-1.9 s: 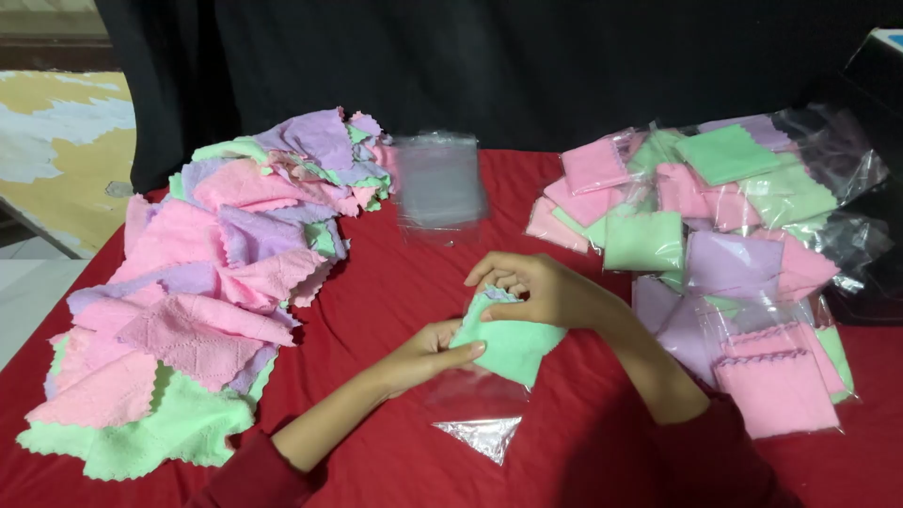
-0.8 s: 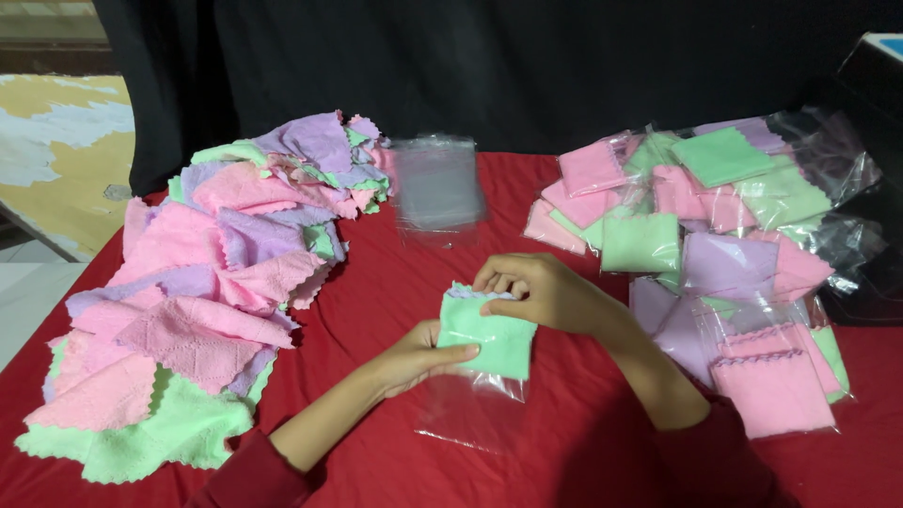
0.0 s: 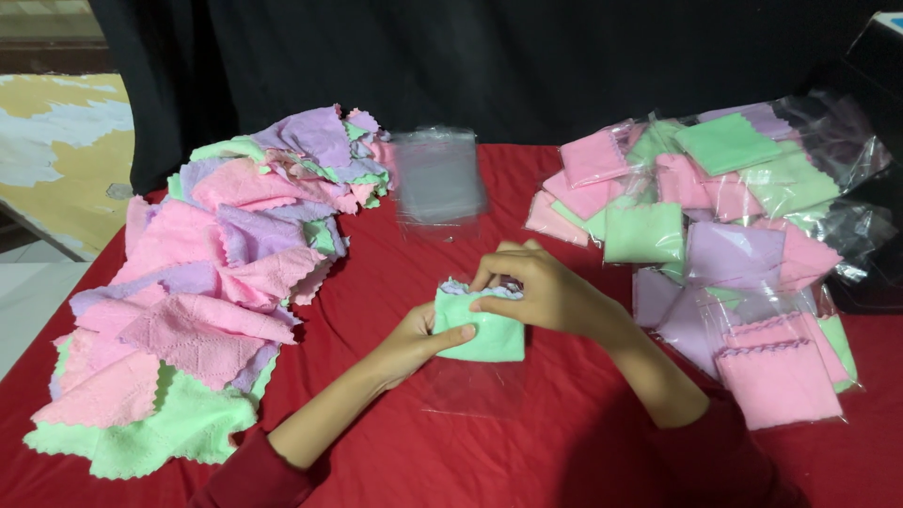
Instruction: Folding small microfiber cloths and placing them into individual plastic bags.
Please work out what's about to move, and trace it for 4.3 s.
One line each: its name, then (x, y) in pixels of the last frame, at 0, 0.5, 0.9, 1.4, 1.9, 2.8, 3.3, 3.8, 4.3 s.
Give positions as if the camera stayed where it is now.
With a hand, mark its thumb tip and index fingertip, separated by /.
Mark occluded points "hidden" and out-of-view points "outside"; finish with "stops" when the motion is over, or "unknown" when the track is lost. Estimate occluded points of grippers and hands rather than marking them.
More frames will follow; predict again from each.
green microfiber cloth: (480, 325) (474, 332) (471, 341) (452, 317) (449, 299) (446, 306) (456, 318) (455, 316) (466, 303)
clear plastic bag: (476, 358) (473, 346) (470, 335) (446, 305) (446, 286) (439, 288) (453, 300) (450, 299) (464, 291)
left hand: (478, 332)/(483, 317) (479, 323)/(480, 305) (473, 317)/(481, 277) (441, 284)/(439, 246) (432, 277)/(427, 276) (424, 272)/(414, 280) (413, 271)/(417, 269) (479, 341)/(450, 284) (466, 320)/(447, 283)
right hand: (477, 310)/(482, 293) (473, 293)/(471, 303) (482, 291)/(476, 319) (473, 306)/(465, 259) (467, 275)/(466, 264) (462, 273)/(460, 258) (471, 267)/(476, 279) (453, 313)/(449, 270) (475, 279)/(460, 259)

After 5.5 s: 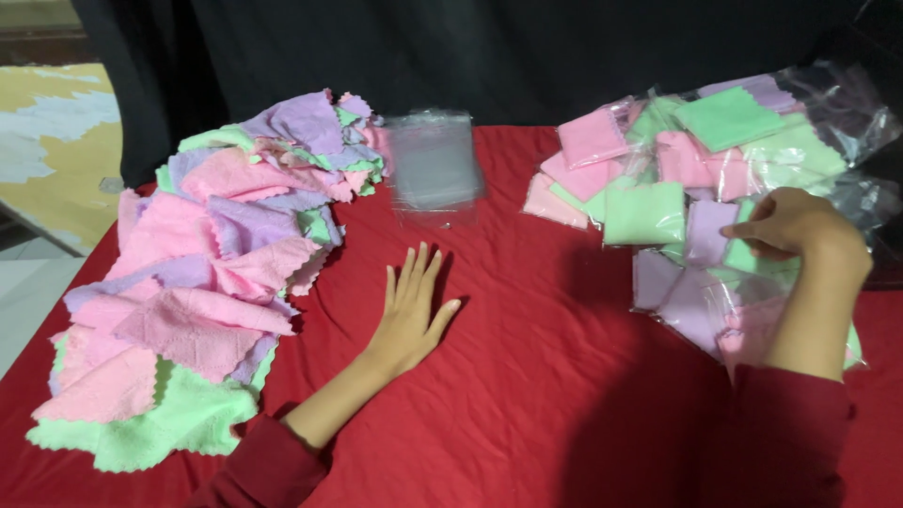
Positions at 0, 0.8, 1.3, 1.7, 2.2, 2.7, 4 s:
green microfiber cloth: (748, 237) (780, 251) stops
clear plastic bag: (751, 234) (781, 244) stops
pink and lilac two-sided cloth: (265, 265) (408, 294) (444, 340) (499, 295) (504, 289) (457, 350) (454, 223)
purple microfiber cloth: (253, 224) (253, 224) (253, 224) (342, 276) (239, 271) stops
left hand: (458, 302)/(441, 253) (422, 289)/(421, 278) (439, 304)/(430, 300) (365, 291)/(355, 259) (418, 302)/(394, 233) (458, 297)/(470, 298) (359, 258)/(354, 235)
right hand: (722, 233)/(748, 248) (490, 321)/(477, 257) (450, 327)/(431, 300) (496, 250)/(522, 249) (514, 221)/(551, 258) (458, 327)/(445, 266) (556, 218)/(559, 216)

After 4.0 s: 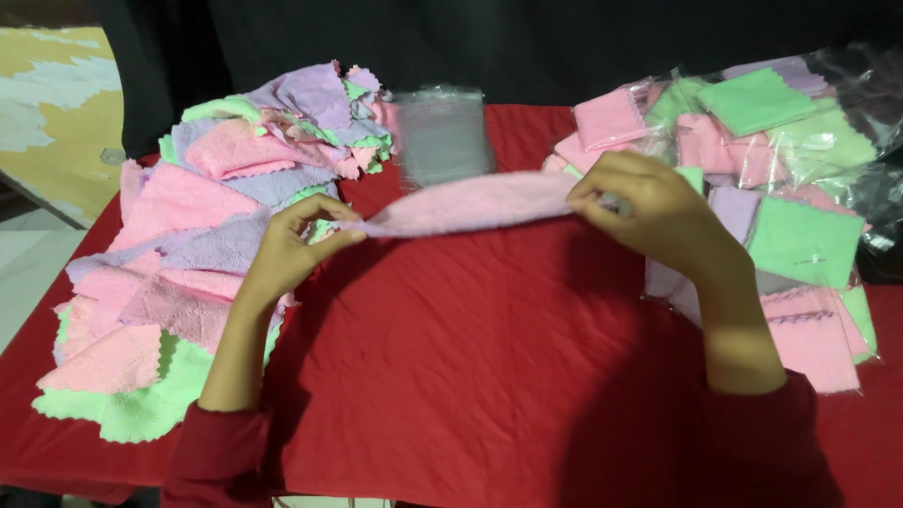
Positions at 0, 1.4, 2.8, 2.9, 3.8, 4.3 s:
pink and lilac two-sided cloth: (466, 206) (469, 290) (504, 289) (503, 288) (487, 290) (462, 281)
left hand: (366, 239)/(362, 215) (426, 281)/(405, 244) (451, 261)/(456, 258) (456, 267)/(464, 250) (434, 249)/(455, 246) (438, 254)/(434, 256)
right hand: (571, 204)/(574, 202) (517, 273)/(533, 236) (466, 301)/(460, 280) (471, 304)/(465, 283) (537, 307)/(544, 297) (456, 315)/(444, 317)

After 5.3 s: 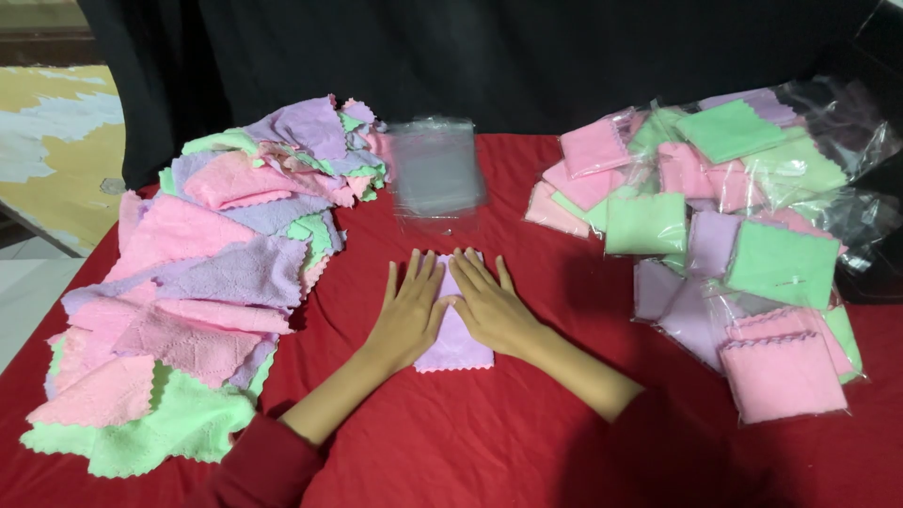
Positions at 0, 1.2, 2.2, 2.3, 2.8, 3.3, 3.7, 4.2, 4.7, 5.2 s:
pink and lilac two-sided cloth: (453, 313) (454, 309) (459, 314) (460, 311) (454, 312) (449, 313) (460, 312) (459, 298) (467, 302) (467, 302)
left hand: (448, 299)/(444, 267) (430, 294)/(440, 284) (439, 311)/(433, 308) (435, 305)/(431, 312) (431, 297)/(427, 309) (430, 300)/(419, 289) (436, 290)/(429, 274) (461, 309)/(452, 268) (478, 326)/(487, 282) (467, 318)/(484, 287)
right hand: (451, 299)/(451, 265) (481, 362)/(469, 348) (481, 293)/(471, 294) (484, 289)/(477, 289) (477, 287)/(461, 257) (450, 333)/(443, 289) (490, 295)/(482, 270) (466, 312)/(470, 271) (479, 235)/(461, 210) (462, 214)/(457, 206)

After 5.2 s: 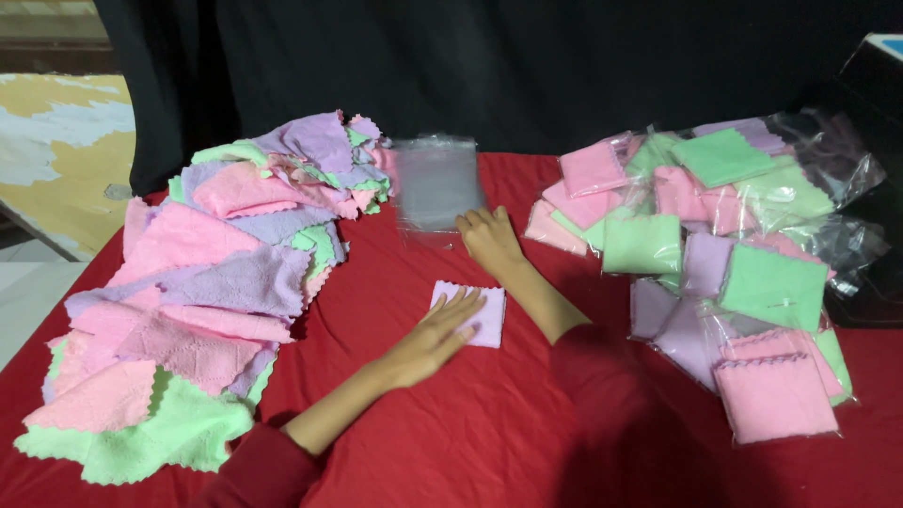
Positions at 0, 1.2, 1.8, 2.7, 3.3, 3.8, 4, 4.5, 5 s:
pink and lilac two-sided cloth: (470, 315) (470, 315) (500, 286) (480, 289) (496, 307) (500, 319) (504, 321) (504, 335) (504, 338)
clear plastic bag: (442, 198) (437, 320) (455, 358) (454, 360) (453, 365) (451, 372) (447, 379) (447, 384) (455, 393)
left hand: (471, 332)/(487, 302) (430, 292)/(457, 286) (459, 326)/(482, 324) (457, 310)/(476, 313) (453, 306)/(477, 304) (459, 313)/(477, 297) (463, 319)/(477, 299) (467, 326)/(492, 315) (468, 334)/(493, 324)
right hand: (466, 230)/(461, 221) (486, 286)/(487, 282) (511, 287)/(511, 262) (482, 302)/(489, 264) (489, 313)/(497, 279) (487, 309)/(486, 292) (492, 312)/(494, 293) (483, 324)/(468, 304) (489, 333)/(474, 295)

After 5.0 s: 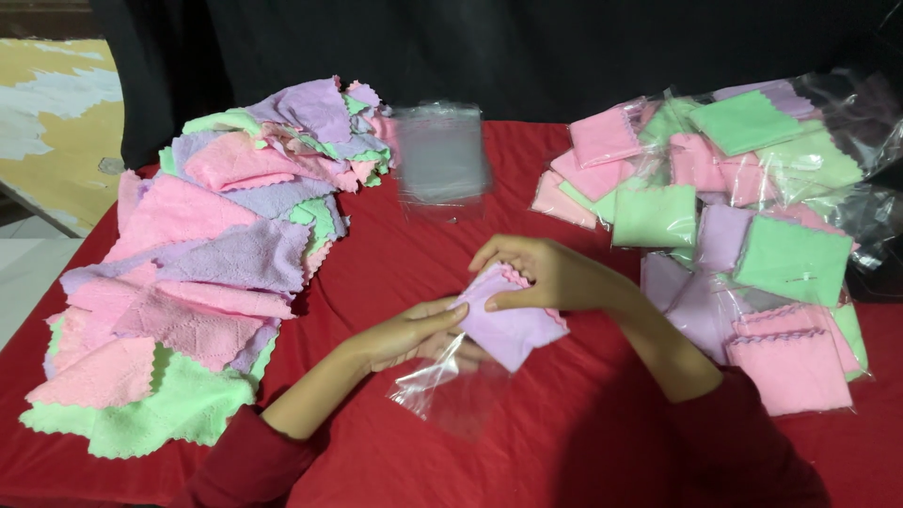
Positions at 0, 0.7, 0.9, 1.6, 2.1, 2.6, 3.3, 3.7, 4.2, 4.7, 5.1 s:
pink and lilac two-sided cloth: (508, 316) (498, 313) (496, 311) (491, 307) (484, 306) (480, 319) (472, 343) (464, 347) (451, 300) (450, 291) (444, 298)
clear plastic bag: (457, 370) (466, 371) (466, 368) (469, 362) (474, 349) (476, 337) (470, 322) (467, 316) (450, 284) (446, 276) (441, 282)
left hand: (470, 311)/(496, 301) (478, 324)/(496, 299) (473, 328)/(489, 305) (476, 316)/(491, 306) (472, 309)/(479, 304) (474, 296)/(485, 295) (462, 287)/(485, 265) (456, 276)/(484, 259) (457, 282)/(436, 235) (470, 300)/(437, 259) (404, 258)/(405, 243)
right hand: (491, 310)/(476, 270) (481, 304)/(472, 258) (487, 297)/(480, 256) (488, 291)/(482, 256) (486, 294)/(484, 268) (483, 307)/(488, 291) (475, 310)/(477, 311) (466, 324)/(472, 324) (453, 304)/(445, 258) (456, 309)/(450, 264) (462, 290)/(475, 265)

